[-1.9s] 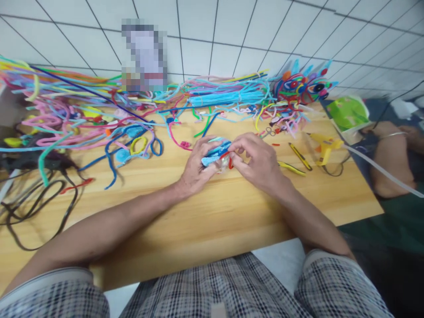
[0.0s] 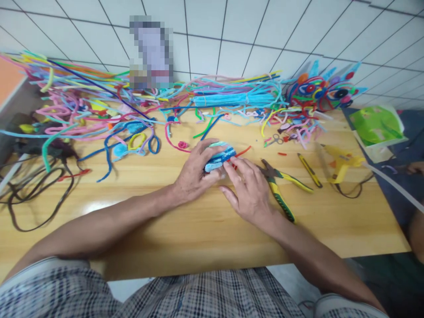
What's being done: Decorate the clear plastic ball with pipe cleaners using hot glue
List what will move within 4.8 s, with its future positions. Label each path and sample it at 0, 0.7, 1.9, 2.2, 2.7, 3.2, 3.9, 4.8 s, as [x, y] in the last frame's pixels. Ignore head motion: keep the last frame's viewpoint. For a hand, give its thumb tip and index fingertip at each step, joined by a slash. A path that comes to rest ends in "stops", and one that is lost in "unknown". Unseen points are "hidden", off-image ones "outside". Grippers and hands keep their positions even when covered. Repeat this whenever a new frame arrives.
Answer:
right hand: [222, 185]/[223, 161] [223, 184]/[229, 157] [222, 182]/[228, 156] [221, 182]/[228, 156] [220, 185]/[222, 162] [238, 175]/[237, 176] [239, 174]/[238, 171] [236, 178]/[239, 171]

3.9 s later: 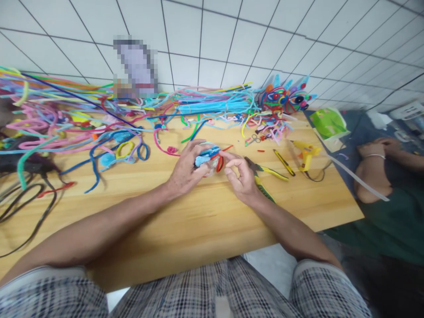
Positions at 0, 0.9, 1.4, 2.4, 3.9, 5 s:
long red pipe cleaner: [223, 152] [222, 152] [225, 153] [218, 163] [228, 153] [228, 154]
right hand: [225, 169]/[224, 168] [223, 173]/[225, 167] [231, 161]/[232, 161] [219, 168]/[211, 156] [212, 177]/[209, 160] [211, 177]/[209, 157]

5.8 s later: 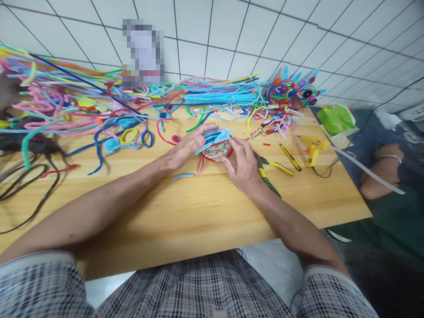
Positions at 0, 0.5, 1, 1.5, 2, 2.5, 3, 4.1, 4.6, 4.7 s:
long red pipe cleaner: [231, 152] [227, 149] [220, 153] [221, 152] [222, 150] [222, 151] [221, 152] [226, 144] stops
left hand: [203, 142]/[220, 127] [221, 156]/[219, 129] [213, 144]/[212, 131] [213, 143]/[213, 131] [214, 143]/[214, 129] [216, 150]/[215, 128] [214, 141]/[214, 129] [207, 129]/[215, 129] [211, 138]/[213, 130] [216, 147]/[213, 128]

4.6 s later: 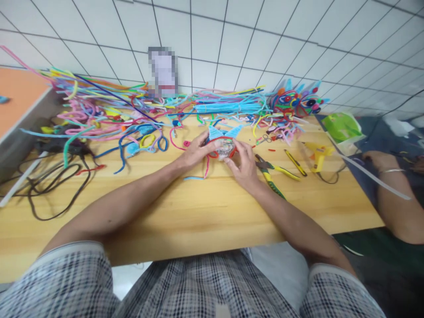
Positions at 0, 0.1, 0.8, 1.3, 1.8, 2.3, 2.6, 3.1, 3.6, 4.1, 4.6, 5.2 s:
clear ball decorated with blue pipe cleaners: [223, 145] [222, 146] [220, 143] [224, 139] [231, 156] [216, 165] [214, 164] [216, 163] [217, 165] [215, 163] [217, 165] [220, 155]
long red pipe cleaner: [233, 151] [233, 151] [229, 148] [238, 147] [247, 165] [223, 177] [222, 177] [224, 174] [225, 176] [223, 177] [224, 178] [241, 149]
left hand: [221, 144]/[222, 137] [225, 152]/[221, 135] [224, 150]/[217, 134] [225, 152]/[217, 129] [226, 179]/[226, 135] [214, 170]/[221, 151] [217, 176]/[226, 155] [219, 173]/[227, 159] [221, 172]/[229, 161] [221, 171]/[225, 160] [221, 175]/[225, 159] [226, 165]/[223, 143]
right hand: [226, 159]/[231, 139] [226, 159]/[231, 138] [223, 157]/[226, 137] [234, 157]/[241, 137] [231, 174]/[252, 151] [221, 182]/[218, 170] [220, 183]/[217, 171] [233, 170]/[223, 169] [233, 169]/[222, 173] [232, 170]/[221, 174] [233, 172]/[223, 174] [239, 160]/[239, 159]

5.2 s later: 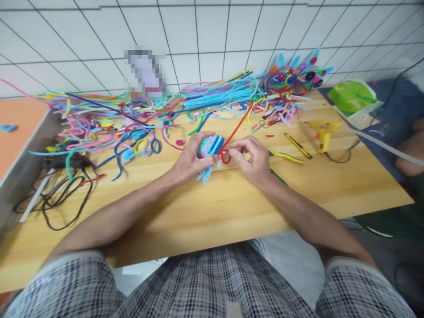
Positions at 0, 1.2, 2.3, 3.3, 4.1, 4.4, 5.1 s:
long red pipe cleaner: [231, 139] [247, 143] [251, 151] [230, 144] [251, 160] [247, 157] [252, 159]
left hand: [217, 158]/[213, 135] [222, 167]/[219, 139] [220, 163]/[217, 142] [218, 160]/[210, 142] stops
right hand: [230, 150]/[231, 150] [227, 156]/[229, 155] [228, 157]/[229, 158] [221, 155]/[220, 157] [229, 162]/[227, 165] [227, 161]/[223, 163] [271, 174]/[280, 152]

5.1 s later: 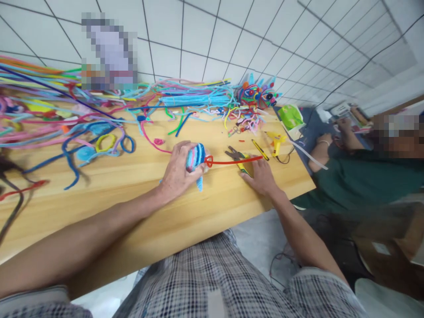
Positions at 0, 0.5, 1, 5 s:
yellow and green handled pliers: [241, 162] [247, 159] [251, 155] [229, 166]
right hand: [242, 173]/[248, 155] [253, 165]/[251, 161] [252, 164]/[257, 154] [241, 116]/[243, 118]

